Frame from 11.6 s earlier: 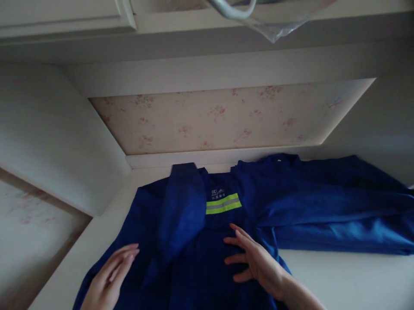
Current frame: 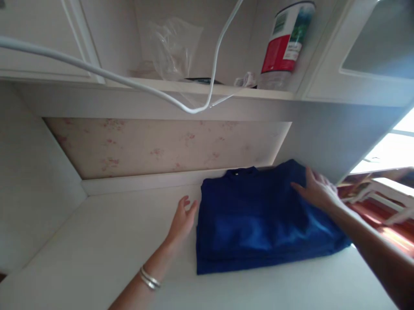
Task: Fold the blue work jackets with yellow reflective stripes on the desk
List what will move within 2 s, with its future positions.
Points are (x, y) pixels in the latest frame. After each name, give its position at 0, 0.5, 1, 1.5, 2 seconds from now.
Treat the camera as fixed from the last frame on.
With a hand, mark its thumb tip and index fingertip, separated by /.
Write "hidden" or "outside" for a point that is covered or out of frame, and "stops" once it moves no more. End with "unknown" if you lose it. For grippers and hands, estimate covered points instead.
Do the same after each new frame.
left hand: (199, 200)/(191, 197) (178, 244)/(179, 247) (183, 252)/(184, 256) stops
right hand: (290, 181)/(303, 168) (180, 267)/(178, 271) (182, 278)/(178, 279) stops

